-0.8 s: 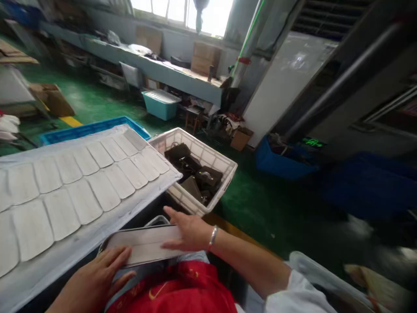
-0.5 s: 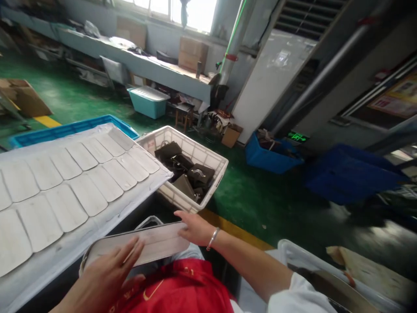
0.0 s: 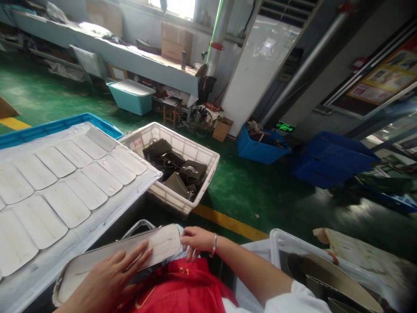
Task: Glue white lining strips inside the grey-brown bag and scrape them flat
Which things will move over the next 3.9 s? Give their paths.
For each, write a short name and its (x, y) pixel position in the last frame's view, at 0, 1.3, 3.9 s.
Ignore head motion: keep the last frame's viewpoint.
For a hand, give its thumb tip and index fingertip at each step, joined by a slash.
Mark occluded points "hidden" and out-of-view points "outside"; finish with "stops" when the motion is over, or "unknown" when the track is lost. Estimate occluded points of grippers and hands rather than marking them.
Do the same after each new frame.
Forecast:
left hand: (134, 278)/(153, 253) (131, 271)/(154, 247) (122, 278)/(121, 246)

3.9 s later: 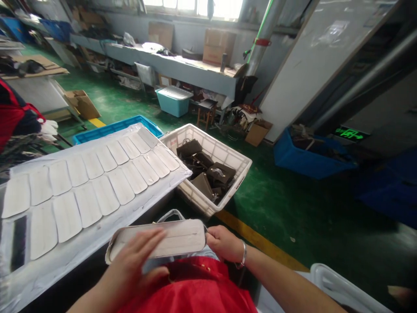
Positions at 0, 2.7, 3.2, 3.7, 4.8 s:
grey-brown bag with white lining: (158, 241) (164, 238) (160, 241) (157, 243) (171, 234)
left hand: (153, 259)/(155, 231) (116, 235)/(110, 254) unknown

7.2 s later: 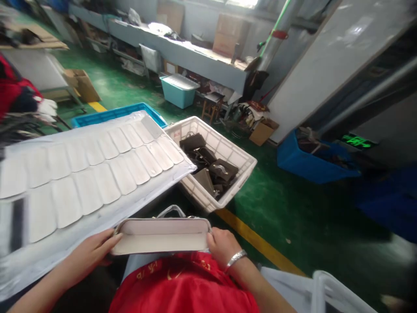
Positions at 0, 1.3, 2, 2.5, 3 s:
right hand: (211, 234)/(212, 242) (207, 231)/(211, 243) (209, 230)/(211, 244) (216, 223)/(213, 240) (211, 234)/(214, 244)

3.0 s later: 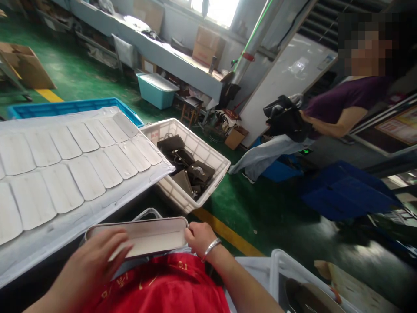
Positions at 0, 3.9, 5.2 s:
left hand: (139, 252)/(145, 239) (97, 232)/(96, 227) (156, 236)/(169, 224)
right hand: (187, 230)/(190, 239) (181, 231)/(188, 228) (177, 226)/(181, 227)

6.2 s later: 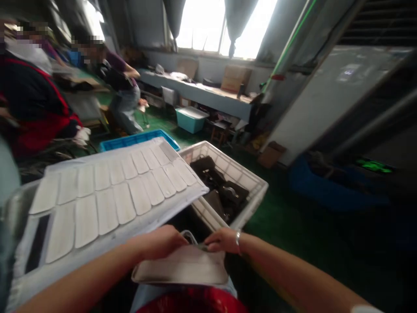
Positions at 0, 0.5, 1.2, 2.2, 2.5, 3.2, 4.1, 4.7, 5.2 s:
grey-brown bag with white lining: (181, 265) (189, 270) (178, 268) (187, 268) (184, 272) (183, 271) (180, 264) (181, 260) (178, 258)
right hand: (210, 253)/(205, 248) (197, 252)/(192, 247) (174, 247)/(168, 246) (199, 253)/(192, 245) (225, 299)/(224, 287) (226, 293)/(222, 295) (211, 274)/(205, 301) (199, 268)/(189, 293) (183, 266)/(174, 293)

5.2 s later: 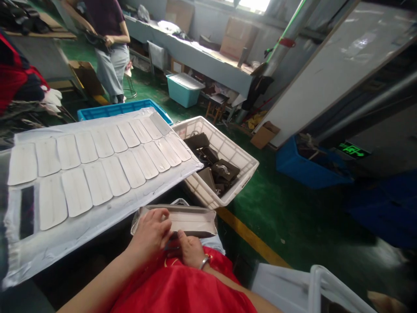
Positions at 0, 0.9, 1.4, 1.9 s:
left hand: (170, 228)/(168, 233) (142, 224)/(139, 230) (141, 227)/(138, 230) (143, 229)/(138, 206)
right hand: (179, 228)/(171, 248) (160, 222)/(152, 247) unknown

